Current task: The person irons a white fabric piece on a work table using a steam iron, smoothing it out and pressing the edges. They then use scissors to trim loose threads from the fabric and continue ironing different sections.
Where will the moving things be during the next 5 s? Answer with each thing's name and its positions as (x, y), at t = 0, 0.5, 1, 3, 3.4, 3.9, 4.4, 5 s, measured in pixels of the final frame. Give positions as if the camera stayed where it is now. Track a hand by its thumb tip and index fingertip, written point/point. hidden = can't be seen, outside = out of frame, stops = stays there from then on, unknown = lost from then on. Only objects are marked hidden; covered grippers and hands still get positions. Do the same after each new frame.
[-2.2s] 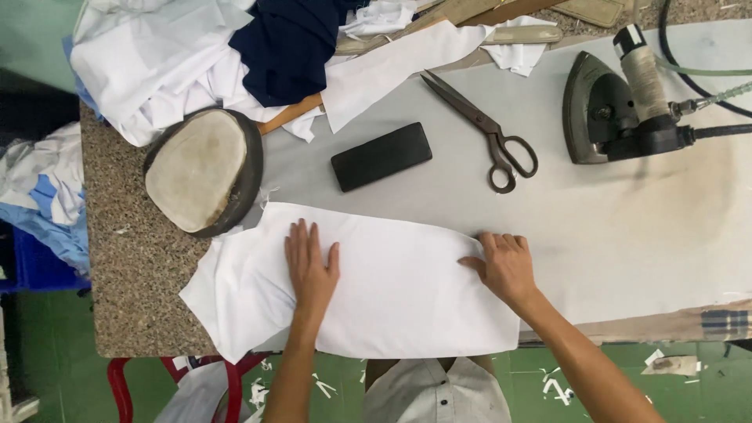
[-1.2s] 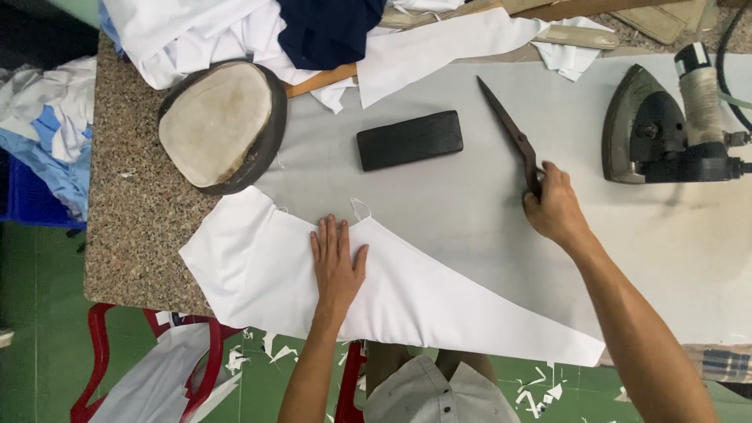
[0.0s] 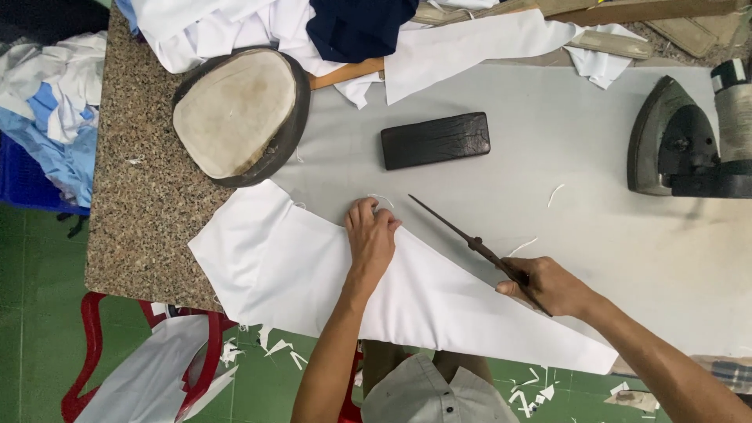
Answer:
white fabric garment piece: (376, 282) (373, 285) (375, 286) (234, 243) (386, 195) (381, 193) (389, 188) (422, 182)
large dark tailor scissors: (484, 251) (475, 238) (465, 226) (592, 112) (592, 112) (561, 87) (565, 72) (565, 72)
left hand: (397, 221)/(390, 223) (391, 258)/(382, 260) (391, 259)/(382, 261) outside (498, 94)/(497, 77) (419, 239)/(393, 214) (364, 225)/(332, 197) (419, 167)/(401, 141)
right hand: (495, 283)/(516, 290) (489, 264)/(506, 257) (490, 266)/(495, 237) outside/(396, 420) (661, 230)/(673, 210) (533, 152)/(550, 120) (495, 185)/(511, 185) (516, 242)/(528, 220)

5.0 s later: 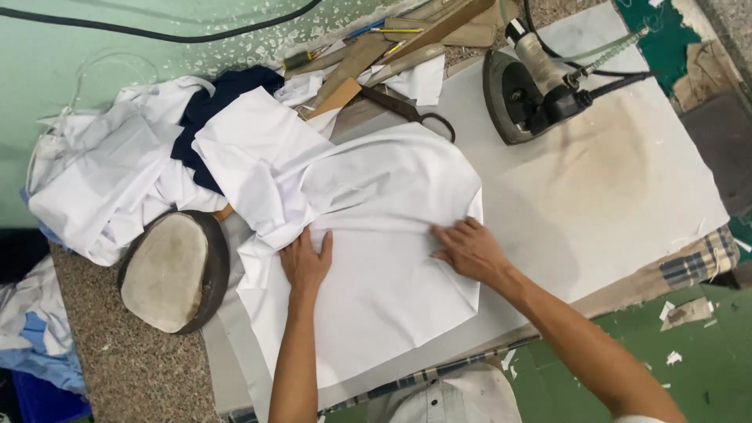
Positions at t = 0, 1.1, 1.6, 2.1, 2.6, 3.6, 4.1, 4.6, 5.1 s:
white fabric garment piece: (347, 241) (351, 239) (342, 226) (342, 226) (342, 226) (342, 226) (342, 226) (341, 232) (353, 213)
steam iron: (529, 92) (507, 195) (379, 334) (289, 382) (341, 374) (263, 389) (264, 389) (262, 325) (262, 323)
left hand: (330, 235)/(307, 222) (375, 293)/(340, 285) (267, 371)/(237, 367) outside (263, 380)/(226, 390) outside (300, 419)/outside (303, 359)/(276, 384) (301, 364)/(274, 384)
right hand: (437, 253)/(438, 229) (495, 190)/(488, 166) (359, 365)/(366, 335) (277, 415)/(276, 384) (327, 414)/(329, 383) (262, 421)/(256, 387) outside/(247, 393) (242, 362)/(242, 330) (238, 355)/(242, 324)

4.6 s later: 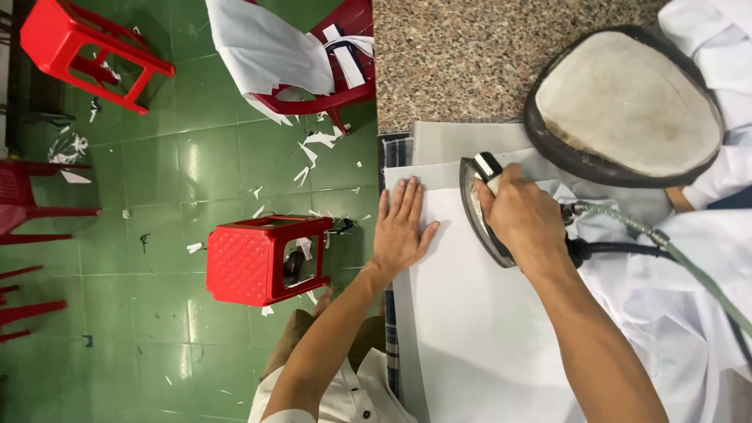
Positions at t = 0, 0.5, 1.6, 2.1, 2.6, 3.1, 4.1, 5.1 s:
white fabric garment piece: (564, 305) (590, 336) (556, 318) (550, 308) (553, 309) (548, 308) (552, 276) (560, 344)
steam iron: (508, 214) (505, 214) outside outside outside outside outside outside
left hand: (439, 224)/(421, 186) (434, 220)/(422, 185) (492, 267)/(521, 229) (638, 325)/(710, 296) (639, 370)/(633, 366) (668, 383)/(685, 377) (703, 353)/(704, 351) (456, 388)/(501, 377)
right hand: (477, 185)/(509, 187) (488, 184)/(517, 190) outside outside outside outside outside outside

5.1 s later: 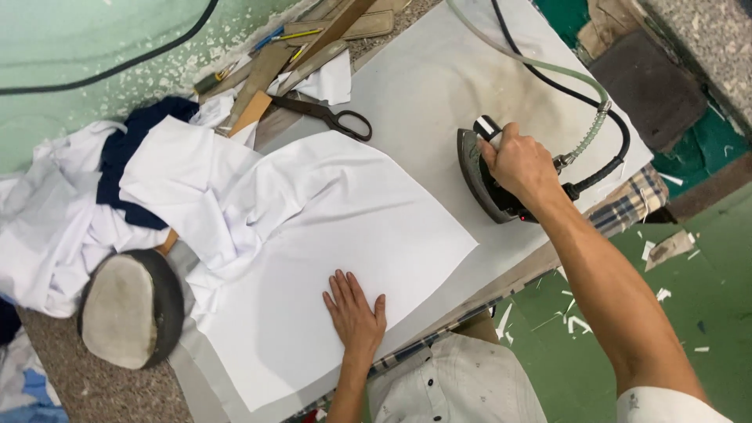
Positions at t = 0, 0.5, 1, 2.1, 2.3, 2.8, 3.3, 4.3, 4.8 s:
white fabric garment piece: (305, 241) (303, 253) (308, 257) (315, 276) (316, 273) (319, 269) (349, 248) (347, 262) (337, 237)
steam iron: (503, 176) (513, 136) stops
black rectangular block: hidden hidden hidden (287, 181) (299, 164) (350, 98) stops
left hand: (380, 297)/(347, 273) (388, 303)/(356, 285) (305, 339)/(269, 338) (328, 326)/(296, 321) (328, 327)/(297, 322) (329, 329)/(296, 323) (326, 335)/(297, 323) (323, 273)/(286, 265) (173, 250)/(155, 252)
right hand: (478, 139)/(507, 148) (527, 162)/(518, 133) (429, 284)/(419, 249) (307, 219)/(291, 194) (314, 199)/(302, 166) (333, 184)/(338, 165) (427, 215)/(432, 187) (385, 214)/(390, 187) (401, 126)/(405, 108)

